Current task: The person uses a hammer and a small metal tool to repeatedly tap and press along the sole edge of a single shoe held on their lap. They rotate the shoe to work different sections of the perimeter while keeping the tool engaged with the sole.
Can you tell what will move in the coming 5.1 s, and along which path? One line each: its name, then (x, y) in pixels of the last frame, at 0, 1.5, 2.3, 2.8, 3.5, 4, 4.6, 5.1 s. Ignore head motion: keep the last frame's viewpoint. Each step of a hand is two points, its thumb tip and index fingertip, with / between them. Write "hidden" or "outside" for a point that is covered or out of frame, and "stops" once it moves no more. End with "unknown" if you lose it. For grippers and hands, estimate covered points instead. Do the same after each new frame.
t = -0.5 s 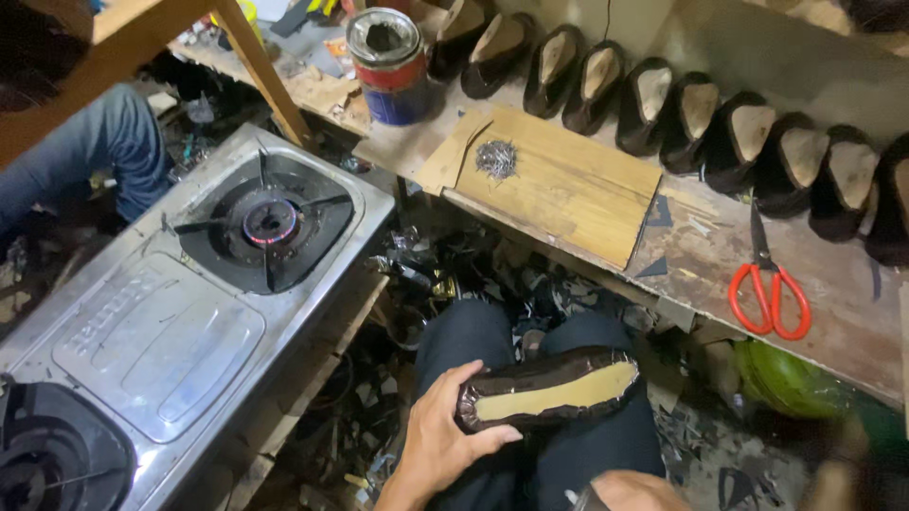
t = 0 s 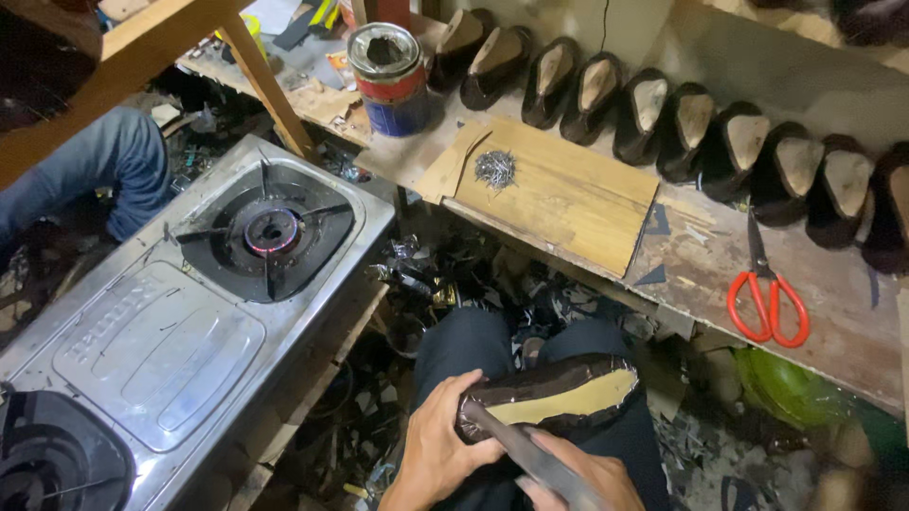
dark brown shoe with tan sole: (551, 399) (534, 408) stops
hammer with white handle: (551, 471) (663, 456) (638, 430) (639, 429) (642, 427) (643, 427) (643, 433) (628, 460)
left hand: (507, 446)/(478, 373) (496, 451)/(460, 381) stops
right hand: (540, 466)/(539, 422) (649, 476)/(656, 434) (628, 444)/(617, 423) (633, 438)/(617, 418) (635, 438)/(621, 417) (637, 436)/(622, 416) (631, 447)/(624, 423) (617, 497)/(615, 479)

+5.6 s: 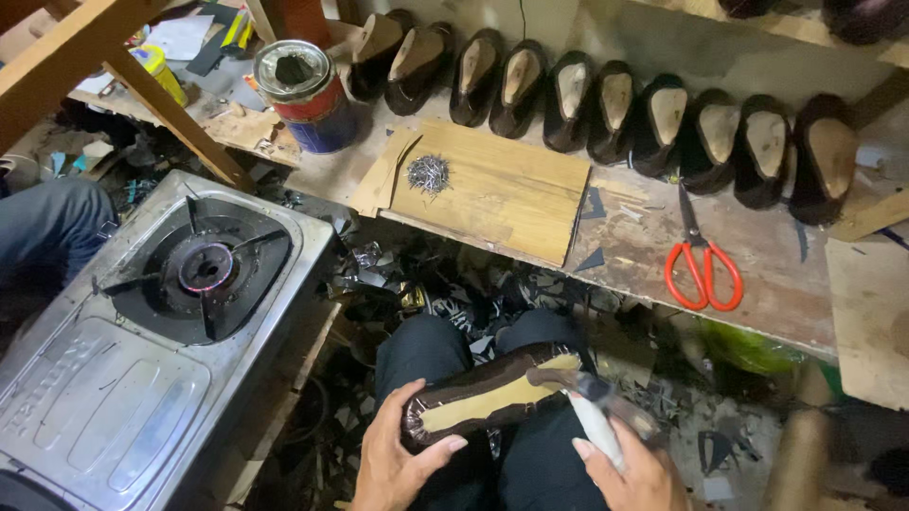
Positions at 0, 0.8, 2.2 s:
hammer with white handle: (594, 417) (589, 305) (598, 241)
left hand: (459, 445)/(422, 384) (457, 428)/(419, 361) (459, 443)/(479, 356)
right hand: (582, 446)/(593, 407) (582, 342)/(612, 313) (615, 277)/(631, 248)

